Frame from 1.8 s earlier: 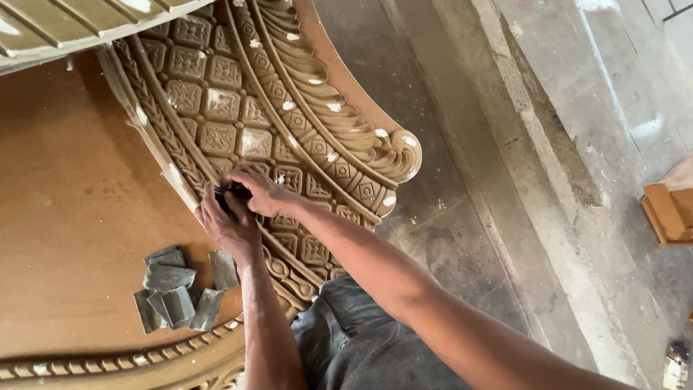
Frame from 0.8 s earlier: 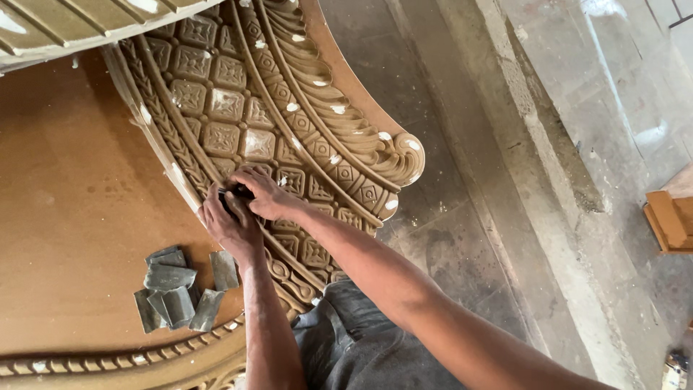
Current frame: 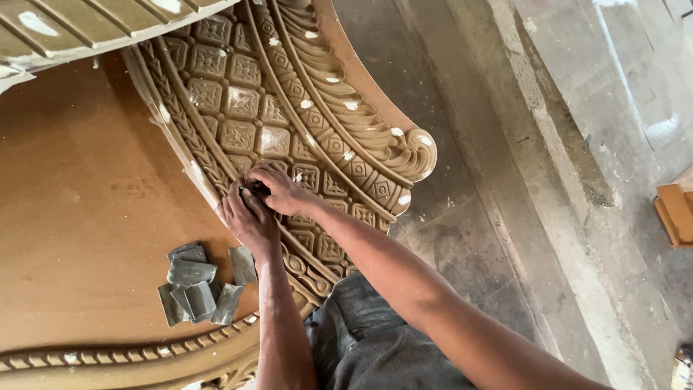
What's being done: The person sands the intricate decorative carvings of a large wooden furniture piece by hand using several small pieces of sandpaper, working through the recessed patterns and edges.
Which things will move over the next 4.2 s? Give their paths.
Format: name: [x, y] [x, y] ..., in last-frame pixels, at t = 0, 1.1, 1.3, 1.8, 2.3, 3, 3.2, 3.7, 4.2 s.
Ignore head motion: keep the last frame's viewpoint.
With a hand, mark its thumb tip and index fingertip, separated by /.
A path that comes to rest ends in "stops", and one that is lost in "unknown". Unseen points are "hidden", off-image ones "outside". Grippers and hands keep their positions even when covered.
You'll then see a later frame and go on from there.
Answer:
small folded dark grey sandpaper piece: [256, 191] [257, 190] [258, 191] [261, 189] [251, 189] [306, 161] [301, 166] [282, 171] [298, 164]
left hand: [246, 192]/[237, 182] [245, 191]/[241, 182] [245, 192]/[240, 182] [250, 190]/[244, 181] [241, 192]/[221, 182] [255, 197]/[231, 180] [254, 198]/[240, 185] [268, 207]/[246, 183] [269, 202]/[250, 182]
right hand: [264, 198]/[248, 183] [265, 200]/[251, 186] [266, 199]/[250, 184] [267, 198]/[252, 182] [260, 193]/[247, 176] [295, 168]/[289, 153] [293, 171]/[285, 159] [283, 170]/[270, 166] [293, 165]/[286, 163]

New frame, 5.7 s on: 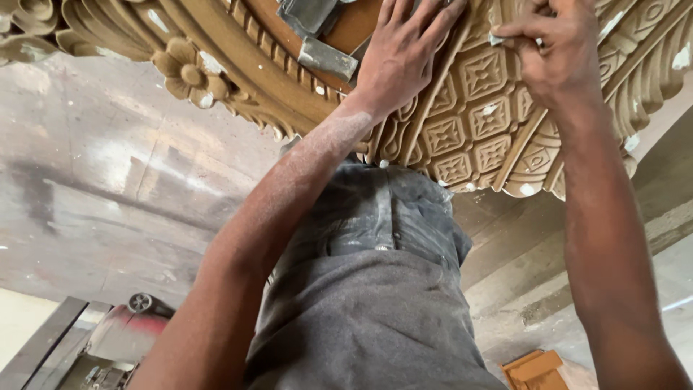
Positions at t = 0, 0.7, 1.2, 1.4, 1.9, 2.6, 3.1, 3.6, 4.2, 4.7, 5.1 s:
small folded dark grey sandpaper piece: [499, 40] [478, 42] [486, 28] [491, 38] [489, 32] [502, 31] [479, 27] [482, 38] [595, 70] [579, 67] [574, 64]
left hand: [425, 43]/outside [434, 42]/outside [430, 39]/outside [432, 40]/outside [434, 40]/outside [435, 41]/outside [436, 39]/outside [444, 39]/outside [442, 41]/[462, 0] [476, 16]/outside [482, 13]/outside
right hand: [517, 38]/[496, 36] [500, 41]/[482, 43] [499, 28]/[488, 32] [497, 42]/[489, 38] [504, 42]/[489, 37] [499, 25]/[491, 24] [508, 32]/[484, 36] [500, 38]/[487, 36] [581, 63]/[589, 52] [568, 62]/[573, 52] [563, 63]/[565, 57]

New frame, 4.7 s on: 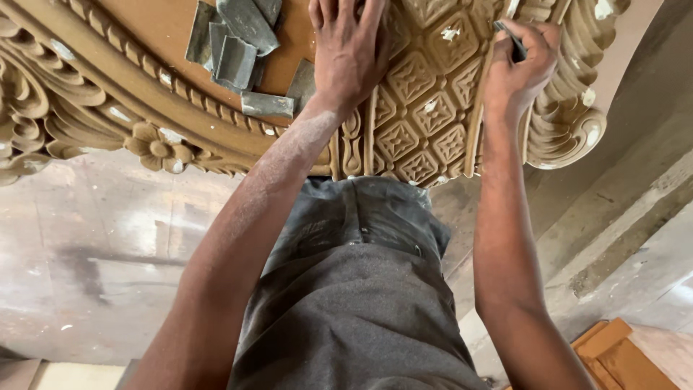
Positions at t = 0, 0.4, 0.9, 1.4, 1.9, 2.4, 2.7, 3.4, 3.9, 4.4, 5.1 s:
small folded dark grey sandpaper piece: [512, 41] [511, 39] [508, 55] [506, 50] [511, 45] [508, 44] [507, 43] [505, 26] [505, 26] [512, 71] [471, 90]
left hand: [386, 25]/outside [387, 23]/outside [387, 15]/outside [386, 25]/outside [391, 12]/outside [387, 13]/outside [387, 20]/outside [374, 33]/outside [389, 24]/outside [400, 26]/outside [483, 92]/[484, 71]
right hand: [501, 39]/[501, 29] [500, 40]/[499, 34] [501, 45]/[501, 30] [502, 46]/[501, 30] [505, 39]/[506, 23] [505, 39]/[504, 20] [508, 33]/[508, 14] [503, 25]/[505, 10] [510, 29]/[505, 10] [530, 69]/[528, 55] [505, 92]/[491, 74]

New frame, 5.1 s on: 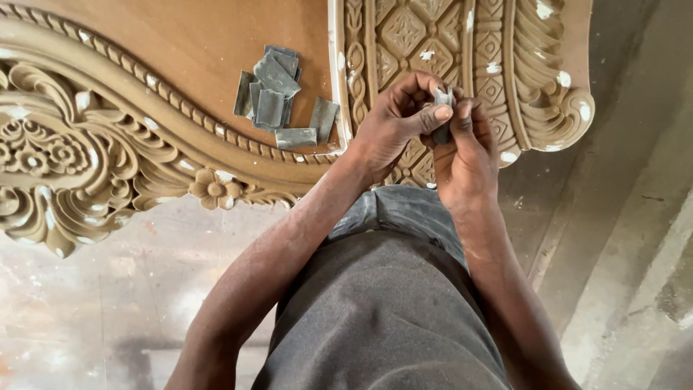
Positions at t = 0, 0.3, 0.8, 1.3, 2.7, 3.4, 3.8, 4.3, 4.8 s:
small folded dark grey sandpaper piece: [442, 114] [439, 114] [472, 106] [516, 91] [580, 76] [566, 60] [525, 51] [524, 53] [499, 42]
left hand: [449, 111]/[446, 97] [440, 103]/[433, 93] [473, 97]/[469, 92] [523, 89]/[522, 71] [567, 94]/[566, 90] [582, 78]/[572, 49] [512, 36]/[513, 29] [526, 36]/[515, 32] [510, 31]/[502, 35]
right hand: [470, 107]/[455, 98] [465, 116]/[448, 106] [498, 105]/[481, 97] [513, 107]/[517, 105] [577, 70]/[598, 66] [560, 73]/[574, 78] [578, 53]/[572, 46] [532, 56]/[541, 36] [479, 5]/outside

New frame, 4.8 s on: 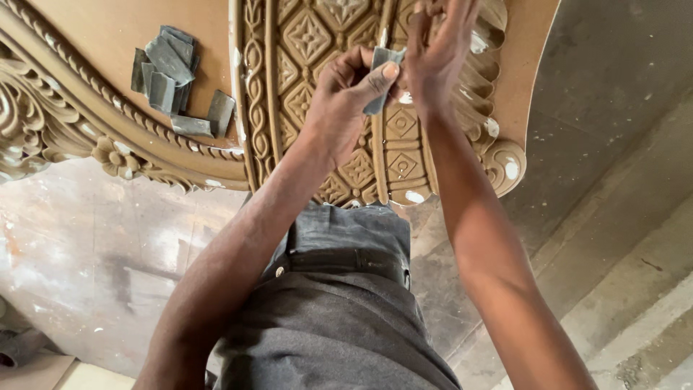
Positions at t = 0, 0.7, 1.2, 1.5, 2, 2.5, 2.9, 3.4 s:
small folded dark grey sandpaper piece: [382, 78] [355, 37] [364, 34] [367, 35] [364, 33] [380, 24] [391, 18] [397, 1]
left hand: [392, 68]/[389, 70] [357, 31]/[364, 24] [359, 33]/[370, 24] [357, 37]/[381, 6] [362, 30]/[378, 18] unknown
right hand: [424, 12]/outside [424, 11]/outside [411, 18]/[435, 0] [422, 30]/[419, 20] [448, 32]/[490, 29] [458, 89]/[491, 70] [456, 80]/[491, 64] [455, 77]/[485, 61]

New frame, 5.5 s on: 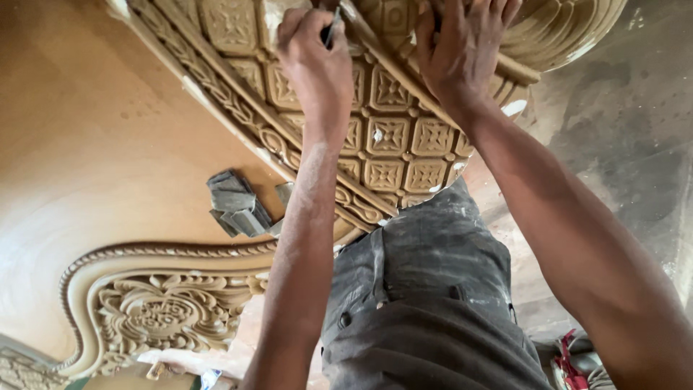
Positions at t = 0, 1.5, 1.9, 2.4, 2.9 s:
small folded dark grey sandpaper piece: [331, 27] [340, 18] [360, 49] [391, 78] [363, 56]
left hand: [332, 28]/[328, 26] [330, 29]/outside [358, 43]/[356, 35] [342, 76]/[326, 53] unknown
right hand: [435, 14]/outside [429, 19]/outside [424, 31]/outside [383, 93]/[386, 72] [360, 50]/[348, 44]

